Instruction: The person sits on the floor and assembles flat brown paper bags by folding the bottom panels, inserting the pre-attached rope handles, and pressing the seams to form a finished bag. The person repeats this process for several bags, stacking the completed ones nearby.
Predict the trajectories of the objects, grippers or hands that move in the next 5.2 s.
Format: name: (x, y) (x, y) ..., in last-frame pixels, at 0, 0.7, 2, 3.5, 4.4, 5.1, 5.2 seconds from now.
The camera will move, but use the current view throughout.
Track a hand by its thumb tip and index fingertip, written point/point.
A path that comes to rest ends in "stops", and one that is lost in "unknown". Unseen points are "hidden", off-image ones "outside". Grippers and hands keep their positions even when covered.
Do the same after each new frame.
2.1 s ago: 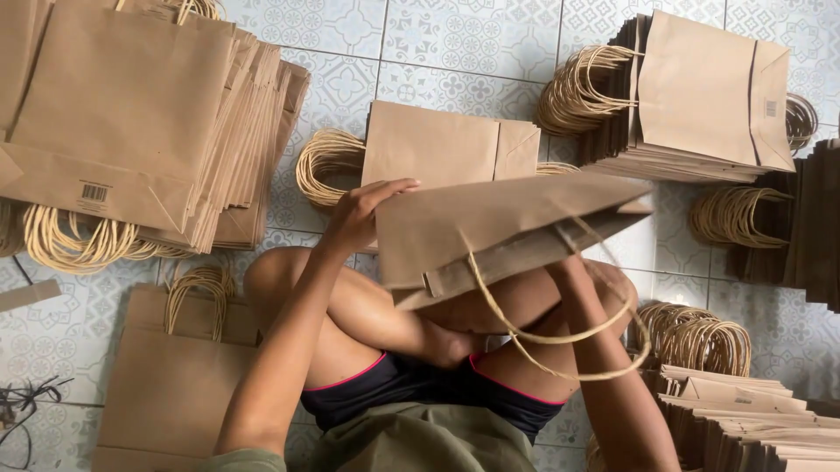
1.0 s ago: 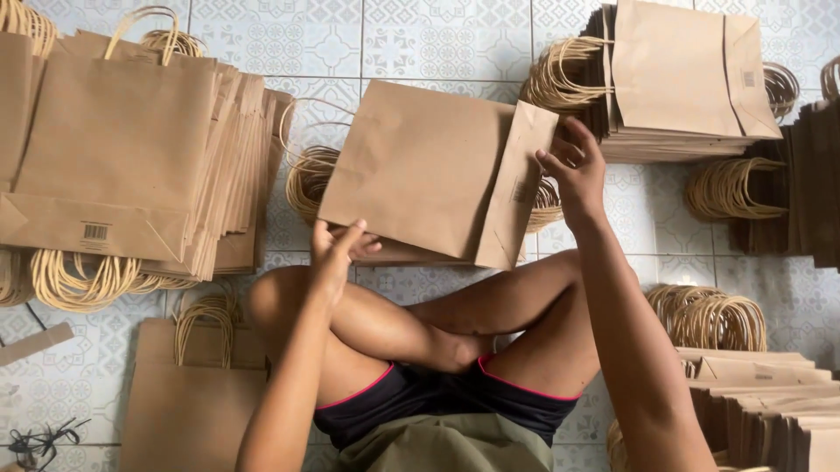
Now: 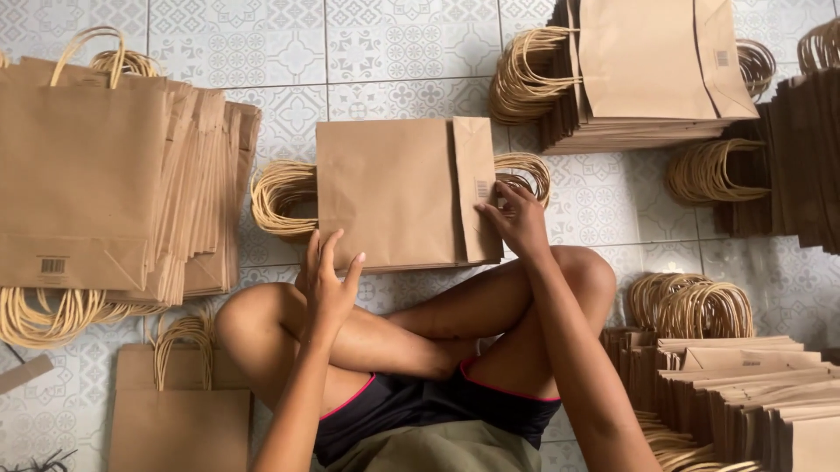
left hand: (364, 257)/(343, 232) (484, 264)/(494, 247) (476, 252)/(484, 232) (484, 254)/(487, 238) (469, 250)/(481, 237) (480, 250)/(481, 234) (480, 253)/(480, 235)
right hand: (476, 211)/(494, 186) (485, 206)/(498, 177) (492, 206)/(490, 195) (484, 215)/(495, 191) (488, 223)/(485, 209) (477, 219)/(476, 205) (476, 218)/(475, 205)

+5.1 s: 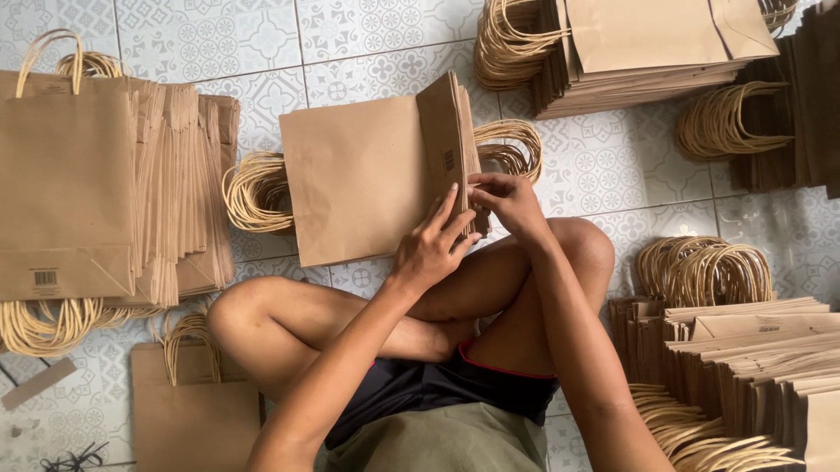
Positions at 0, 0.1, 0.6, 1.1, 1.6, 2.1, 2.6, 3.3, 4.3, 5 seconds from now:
right hand: (471, 197)/(470, 181) (469, 196)/(469, 181) (474, 190)/(470, 180) (488, 197)/(487, 178) (465, 202)/(466, 173) (472, 203)/(470, 174) (471, 203)/(469, 175) (471, 202)/(468, 174) (470, 204)/(467, 172) (486, 191)/(486, 174)

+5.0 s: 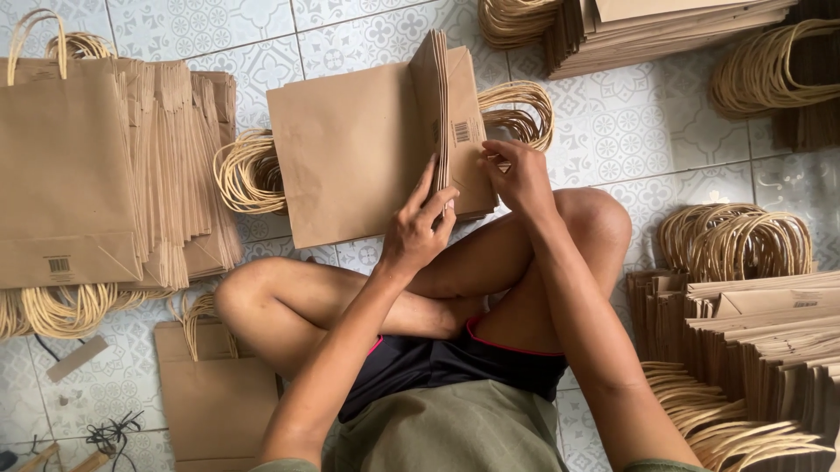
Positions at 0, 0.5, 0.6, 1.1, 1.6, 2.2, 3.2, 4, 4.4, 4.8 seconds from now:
brown paper bag with rope handles: (361, 151) (358, 152) (357, 152) (354, 149) (376, 157) (381, 169) (285, 215) (377, 165) stops
stack of brown paper bags: (381, 157) (378, 158) (378, 158) (373, 155) (380, 164) (386, 179) (293, 239) (384, 176) (393, 178) (392, 176)
left hand: (448, 204)/(456, 196) (447, 203)/(453, 197) (447, 203)/(452, 196) (440, 200)/(442, 194) (470, 223)/(477, 179) (342, 187)/(310, 178) (333, 305)/(333, 303) (476, 225)/(485, 202) (479, 232)/(492, 202) (474, 221)/(492, 199)
right hand: (481, 164)/(481, 145) (480, 171)/(485, 142) (475, 173)/(482, 144) (462, 170)/(471, 135) (480, 151)/(483, 144) (452, 179)/(484, 138) (461, 225)/(471, 208) (488, 226)/(495, 211) (491, 223)/(492, 209) (497, 229)/(505, 204)

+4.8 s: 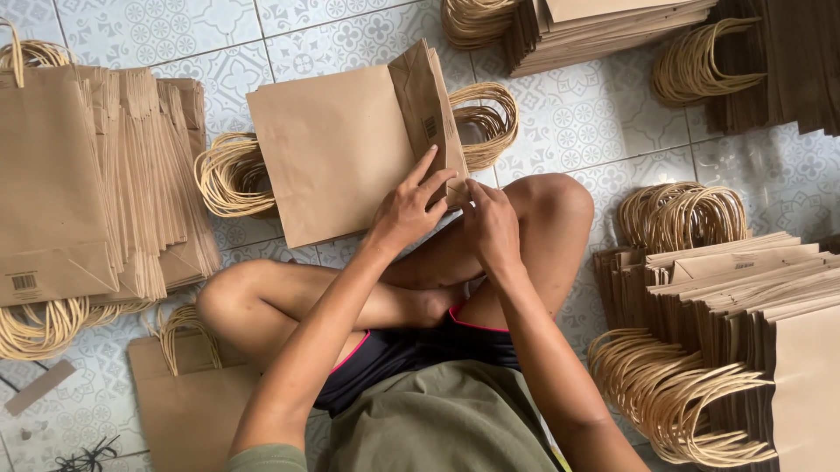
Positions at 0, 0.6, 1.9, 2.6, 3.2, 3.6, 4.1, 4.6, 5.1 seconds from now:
stack of brown paper bags: (361, 159) (364, 160) (373, 156) (375, 149) (371, 151) (378, 149) (376, 146) (371, 152) (366, 153)
left hand: (439, 201)/(454, 178) (442, 203)/(450, 182) (445, 200)/(444, 181) (445, 198)/(442, 178) (441, 199)/(448, 176) (446, 198)/(452, 177) (436, 197)/(441, 171) (428, 197)/(428, 170) (434, 198)/(433, 174)
right hand: (461, 206)/(466, 183) (465, 198)/(464, 172) (472, 194)/(478, 165) (471, 185)/(471, 153) (471, 194)/(472, 162) (470, 185)/(471, 154) (477, 187)/(473, 158) (452, 198)/(464, 169) (447, 210)/(458, 167)

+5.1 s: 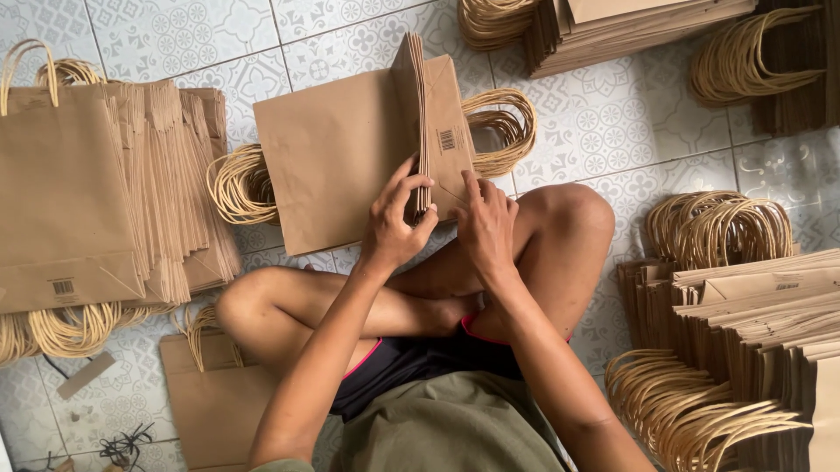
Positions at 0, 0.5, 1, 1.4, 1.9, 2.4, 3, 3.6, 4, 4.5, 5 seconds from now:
brown paper bag with rope handles: (345, 157) (336, 162) (332, 170) (334, 173) (349, 169) (346, 164) (332, 182) (440, 144) stops
stack of brown paper bags: (364, 163) (374, 159) (379, 160) (382, 160) (394, 163) (421, 158) (427, 169) (447, 156) stops
brown paper bag with rope handles: (220, 426) (220, 426) (220, 426) (220, 426) (220, 426) (220, 426) (220, 426) outside (271, 450) (271, 459) outside
left hand: (433, 209)/(431, 185) (437, 209)/(434, 185) (436, 212)/(434, 189) (438, 217)/(440, 189) (371, 201)/(359, 176) (282, 155)/(296, 188) (261, 195)/(267, 203) outside outside outside outside
right hand: (453, 216)/(463, 172) (454, 214)/(455, 173) (454, 213)/(467, 164) (446, 189)/(445, 170) (442, 194)/(468, 163) (435, 119)/(461, 134) (425, 146)/(456, 155) (243, 450)/(252, 428) (298, 422)/(301, 395) (300, 425)/(295, 406) (214, 434)/(201, 418)

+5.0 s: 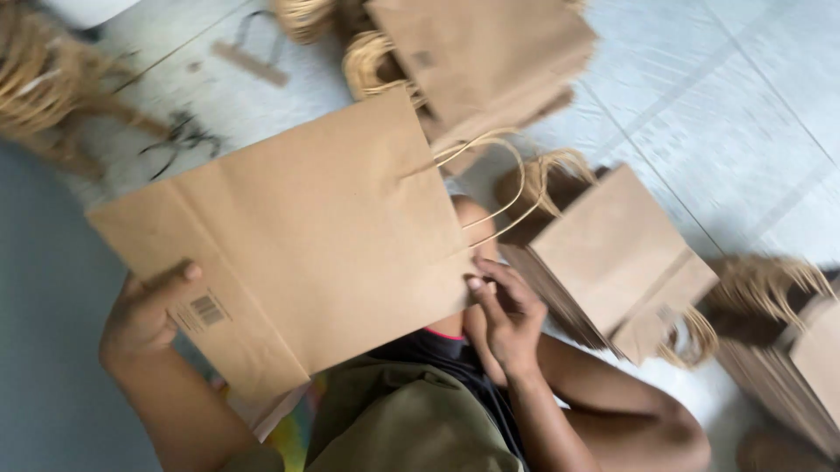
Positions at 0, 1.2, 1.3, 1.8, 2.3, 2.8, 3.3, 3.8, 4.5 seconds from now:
brown paper bag with rope handles: (291, 243) (647, 280) (647, 282) (638, 276) (632, 273) (647, 281) (693, 275) (738, 298) (768, 333)
left hand: (199, 276)/(202, 282) (568, 291)/(576, 305) (562, 294)/(568, 305) (557, 292)/(559, 302) (543, 288)/(541, 285) (594, 311)/(600, 251) (657, 261)/(641, 228) (698, 271)/(700, 248) (757, 306)/(782, 301)
right hand: (470, 283)/(472, 262) (696, 393)/(648, 366) (659, 380)/(629, 357) (621, 347)/(606, 351) (655, 392)/(641, 386) (707, 363)/(679, 349) (724, 361)/(773, 337) (800, 360)/(832, 355) outside

